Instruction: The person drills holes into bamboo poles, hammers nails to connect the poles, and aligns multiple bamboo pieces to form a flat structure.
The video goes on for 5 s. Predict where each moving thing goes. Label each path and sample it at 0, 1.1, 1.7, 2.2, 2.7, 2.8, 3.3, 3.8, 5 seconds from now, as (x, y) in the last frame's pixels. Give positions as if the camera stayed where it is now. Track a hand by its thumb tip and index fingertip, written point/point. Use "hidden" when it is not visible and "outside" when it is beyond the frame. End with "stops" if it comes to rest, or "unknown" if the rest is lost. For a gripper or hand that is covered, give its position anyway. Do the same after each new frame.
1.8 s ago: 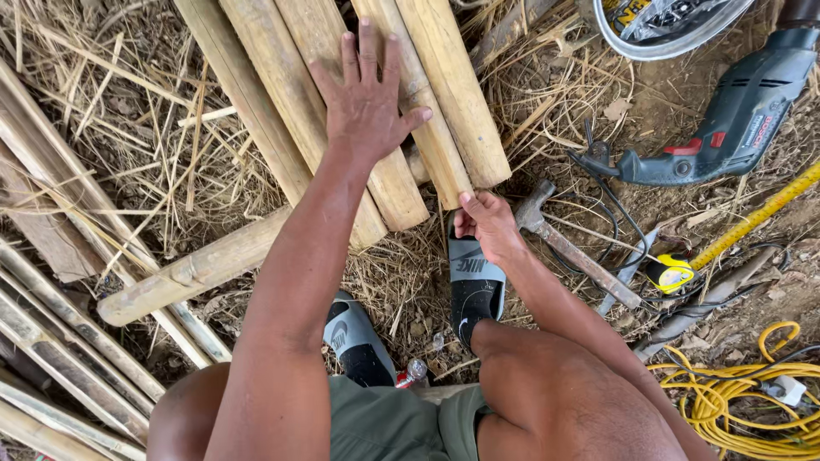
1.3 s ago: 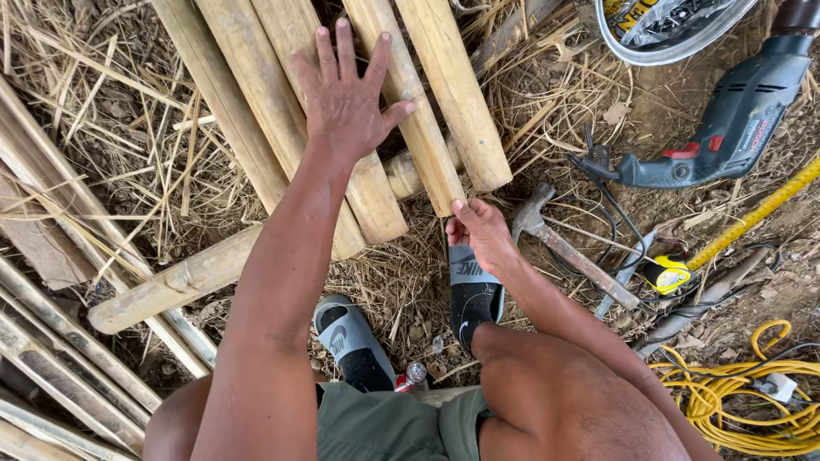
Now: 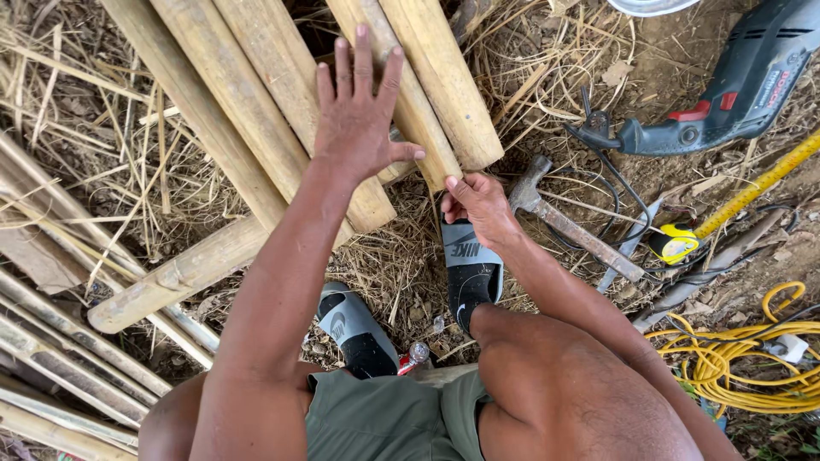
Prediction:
teal electric drill: (750, 79) (750, 79) (750, 79) (750, 79) (807, 53) outside outside (657, 297) (434, 316)
narrow bamboo slat: (400, 92) (409, 84) (415, 100) (417, 97) (403, 72) (394, 58) (395, 62) (399, 77) (423, 106)
left hand: (429, 151)/(394, 40) (438, 158)/(402, 49) (438, 159)/(399, 51) (445, 161)/(406, 56) (453, 169)/(396, 122) (455, 178)/(398, 126) (444, 166)/(437, 169) (436, 154)/(448, 158) (439, 159)/(455, 170)
right hand: (450, 178)/(448, 185) (457, 182)/(456, 190) (456, 183)/(457, 188) (676, 162)/(666, 169) (767, 93)/(742, 98) (800, 83)/(774, 88) outside (730, 345)/(765, 318) (480, 319)/(486, 276)

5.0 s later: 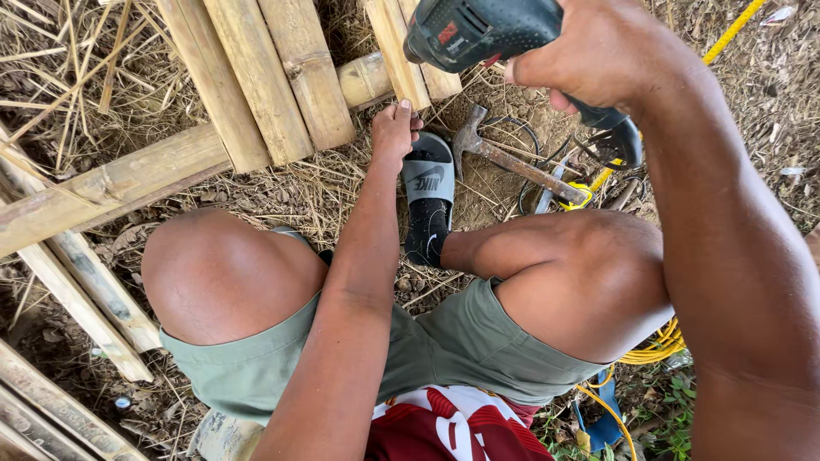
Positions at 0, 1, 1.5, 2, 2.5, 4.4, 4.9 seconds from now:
teal electric drill: (500, 32) (476, 36) (473, 39) (474, 41) (478, 44) hidden hidden
narrow bamboo slat: (397, 51) (400, 64) (398, 67) (398, 67) (399, 69) (381, 48) (381, 48)
wide bamboo slat: (311, 73) (311, 73) (311, 73) (311, 73) (311, 73) (345, 61) (350, 59)
left hand: (405, 101)/(416, 117) (403, 102)/(413, 118) (403, 103)/(413, 117) (404, 103)/(413, 116) (415, 105)/(409, 122) (353, 118)/(362, 120) (364, 114)/(374, 119)
right hand: (514, 76)/(513, 54) (513, 57)/(508, 45) (511, 59)/(523, 53) (515, 64)/(547, 78) (520, 64)/(543, 70) unknown

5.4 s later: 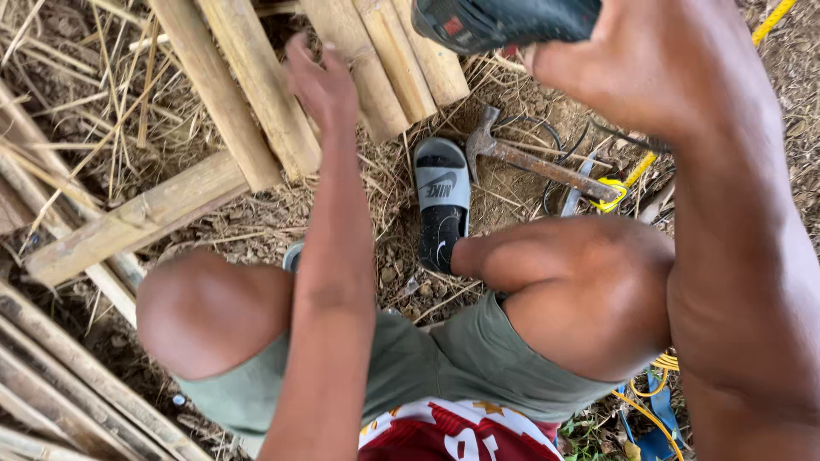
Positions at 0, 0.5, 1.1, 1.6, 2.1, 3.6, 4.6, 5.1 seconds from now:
teal electric drill: (506, 23) outside outside outside outside outside (496, 5) (478, 19)
wide bamboo slat: (360, 70) (358, 68) (359, 69) (358, 67) (344, 76) (362, 77) stops
left hand: (331, 49)/(302, 35) outside outside outside (326, 1)/outside outside outside outside
right hand: (536, 59)/(573, 2) (556, 57)/outside (541, 51)/outside (543, 42)/outside (537, 48)/outside (548, 60)/outside (537, 67)/(542, 6) (520, 79)/(523, 15)

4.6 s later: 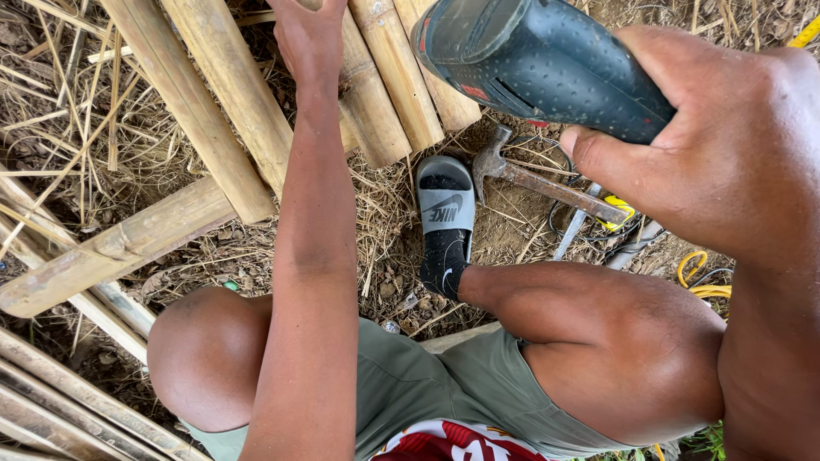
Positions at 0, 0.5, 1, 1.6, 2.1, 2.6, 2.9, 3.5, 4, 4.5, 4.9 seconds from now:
teal electric drill: (532, 61) (507, 77) (501, 73) (498, 72) (501, 71) (500, 87) (499, 86) (453, 114) (419, 112) (356, 163) (357, 150)
left hand: outside outside outside outside outside outside outside outside outside/(309, 1) outside outside
right hand: (577, 141)/(589, 66) (556, 154)/(563, 74) (548, 150)/(554, 79) (545, 151)/(552, 80) (549, 148)/(563, 80) (549, 162)/(549, 89) (550, 164)/(557, 91) (505, 186)/(515, 124) (475, 182)/(489, 124) (418, 239)/(408, 135) (421, 218)/(407, 125)

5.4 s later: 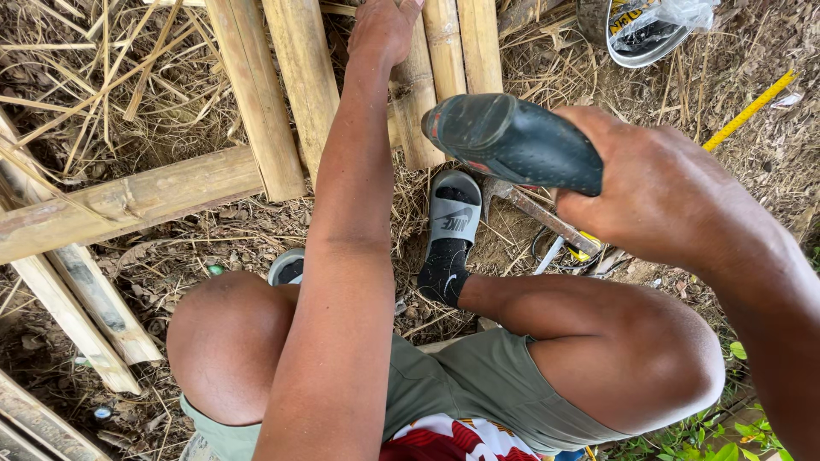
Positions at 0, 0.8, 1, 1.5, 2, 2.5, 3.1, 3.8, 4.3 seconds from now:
teal electric drill: (510, 141) (526, 166) (527, 168) (516, 148) (509, 144) (516, 153) (511, 150) (536, 137) (765, 184)
wide bamboo slat: (411, 83) (413, 82) (412, 81) (413, 79) (412, 77) (413, 79) (413, 78) (410, 70) (403, 62)
right hand: (571, 205)/(554, 131) (586, 236)/(583, 152) (578, 232)/(585, 154) (575, 214)/(569, 144) (577, 212)/(566, 133) (568, 219)/(570, 143) (575, 216)/(563, 136) (600, 197)/(583, 113) (761, 254)/(737, 242)

